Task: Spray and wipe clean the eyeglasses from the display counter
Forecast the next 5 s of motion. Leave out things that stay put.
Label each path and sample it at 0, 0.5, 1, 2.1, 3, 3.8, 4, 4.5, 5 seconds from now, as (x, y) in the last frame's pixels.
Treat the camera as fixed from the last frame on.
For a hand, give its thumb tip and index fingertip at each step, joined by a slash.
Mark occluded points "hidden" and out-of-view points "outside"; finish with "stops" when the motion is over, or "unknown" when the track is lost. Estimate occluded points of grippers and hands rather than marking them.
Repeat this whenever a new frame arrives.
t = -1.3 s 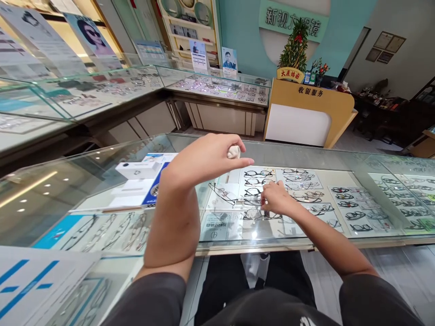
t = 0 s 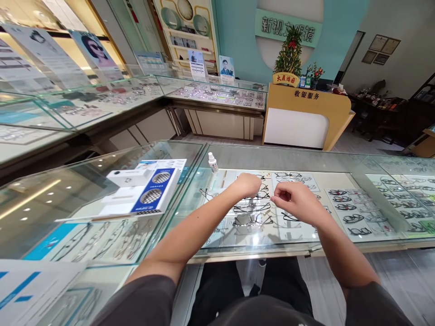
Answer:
black-framed eyeglasses: (258, 192) (262, 149) (266, 143) (265, 142) (251, 129) (262, 134) (265, 134) (273, 136) (277, 134)
beige cleaning cloth: hidden hidden hidden hidden (249, 126) (256, 128) (248, 128) (234, 179) (227, 182)
left hand: (250, 196)/(253, 195) (263, 153)/(250, 157) (268, 160)/(259, 153) (267, 159)/(261, 153) (260, 146)/(251, 139) (262, 154)/(260, 146) (260, 148)/(255, 141) (239, 185)/(234, 183) (223, 157)/(217, 154)
right hand: (274, 197)/(280, 204) (268, 162)/(268, 167) (264, 153)/(268, 160) (267, 145)/(288, 126) (277, 147)/(282, 129) (253, 160)/(251, 147) (255, 158)/(254, 143) (262, 155)/(261, 143) (265, 154)/(264, 141)

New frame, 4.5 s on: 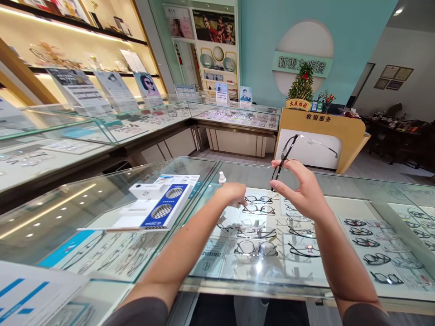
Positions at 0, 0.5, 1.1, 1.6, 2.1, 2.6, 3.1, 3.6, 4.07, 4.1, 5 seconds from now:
black-framed eyeglasses: (282, 162) (286, 160) (286, 159) (285, 160) (280, 163) (262, 175) (263, 176) (275, 165) (277, 164) (277, 165) (281, 163)
small white spray bottle: (222, 179) (222, 179) (223, 180) (233, 155) (235, 154) hidden hidden hidden (230, 169) (229, 173) (226, 175)
left hand: (246, 206)/(241, 203) (233, 176)/(228, 172) (226, 187)/(224, 179) (241, 156)/(231, 152) (229, 129)/(239, 150) (239, 148)/(243, 179) (247, 155)/(246, 181) (248, 154)/(247, 175) (233, 170)/(229, 170) (232, 173)/(228, 172) (225, 172)/(223, 163)
right hand: (270, 180)/(270, 167) (273, 179)/(273, 165) (274, 178)/(274, 166) (274, 178)/(274, 168) (270, 179)/(271, 172) (259, 197)/(249, 187) (262, 195)/(250, 182) (269, 178)/(263, 166) (271, 180)/(264, 167) (271, 180)/(264, 167) (275, 180)/(267, 166)

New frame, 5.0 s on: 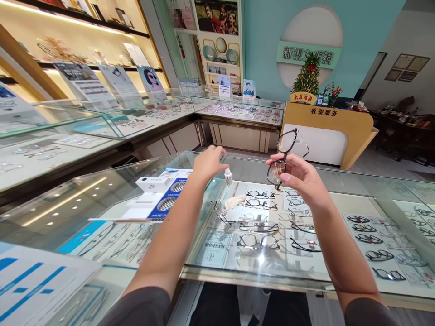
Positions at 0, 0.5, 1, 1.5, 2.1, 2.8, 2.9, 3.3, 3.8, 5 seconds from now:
black-framed eyeglasses: (283, 158) (294, 153) (299, 151) (281, 156) (280, 156) (278, 157) (278, 157) (279, 156) (277, 159) (282, 159)
beige cleaning cloth: (235, 202) (234, 200) (244, 174) (265, 172) (265, 177) (267, 175) (267, 177) (267, 177) (267, 181) (271, 178)
left hand: (227, 167)/(226, 158) (238, 202)/(237, 195) (242, 170)/(239, 171) (263, 158)/(268, 165) (266, 161)/(277, 158) (268, 162)/(276, 159) (268, 166)/(275, 161) (265, 161)/(277, 165) (273, 176)/(273, 170) (283, 181)/(280, 169)
right hand: (277, 175)/(269, 160) (289, 172)/(281, 157) (291, 166)/(286, 155) (274, 172)/(269, 159) (273, 175)/(265, 160) (270, 176)/(263, 161) (271, 178)/(262, 164) (272, 178)/(262, 162) (270, 181)/(261, 165) (282, 165)/(274, 163)

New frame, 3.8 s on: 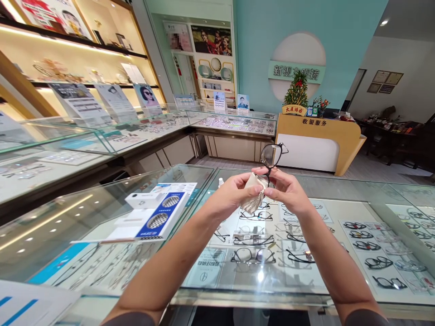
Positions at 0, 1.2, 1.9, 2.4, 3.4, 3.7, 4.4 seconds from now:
black-framed eyeglasses: (268, 169) (273, 169) (275, 169) (272, 173) (274, 175) (271, 177) (260, 180)
beige cleaning cloth: (254, 193) (259, 190) (261, 188) (259, 188) (243, 179) hidden hidden
left hand: (265, 186)/(266, 180) (275, 190)/(272, 179) (269, 183)/(274, 184) (273, 181)/(271, 178) (255, 165)/(252, 182) (251, 161)/(250, 178) (254, 163)/(252, 170)
right hand: (262, 191)/(253, 176) (273, 175)/(266, 173) (278, 171)/(266, 172) (272, 174)/(260, 178) (275, 173)/(268, 181) (272, 176)/(266, 186) (260, 180)/(254, 186)

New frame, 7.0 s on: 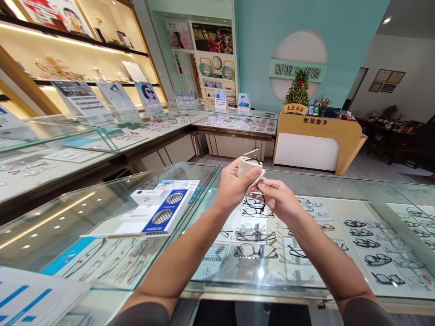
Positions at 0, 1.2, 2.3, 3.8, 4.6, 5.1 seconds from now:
black-framed eyeglasses: (256, 184) (283, 187) (269, 159) (266, 159) (268, 157) (270, 158)
beige cleaning cloth: (249, 172) (245, 183) (223, 174) (224, 176) (224, 173) (225, 167)
left hand: (264, 167)/(257, 169) (276, 196)/(262, 166) (256, 171)/(238, 151) (257, 172)/(235, 144) (257, 169)/(240, 146) (254, 166)/(242, 148)
right hand: (258, 184)/(251, 192) (282, 180)/(282, 199) (286, 171)/(294, 155) (284, 171)/(286, 157) (287, 170)/(294, 156) (288, 171)/(298, 157)

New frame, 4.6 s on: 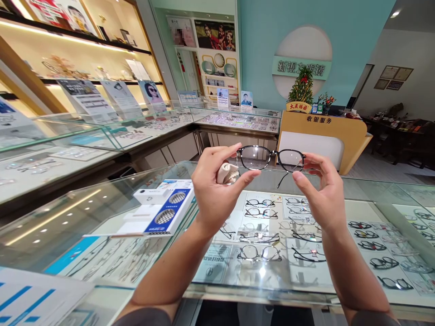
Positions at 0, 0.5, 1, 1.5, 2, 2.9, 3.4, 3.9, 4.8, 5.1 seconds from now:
beige cleaning cloth: (228, 174) (228, 168) (228, 167) (229, 168) (227, 175) (233, 172) (232, 175) (233, 172) (237, 178) (237, 178)
left hand: (262, 170)/(244, 146) (258, 166)/(246, 147) (255, 166)/(247, 148) (256, 169)/(247, 148) (261, 171)/(243, 150) (262, 171)/(239, 137) (261, 171)/(233, 142) (260, 170)/(231, 139) (266, 175)/(243, 147) (266, 176)/(241, 147)
right hand: (293, 171)/(299, 156) (294, 172)/(305, 157) (293, 173)/(305, 158) (293, 174)/(306, 159) (294, 171)/(296, 153) (290, 174)/(304, 150) (286, 171)/(296, 149) (297, 170)/(303, 150) (311, 160)/(302, 156) (311, 157)/(303, 157)

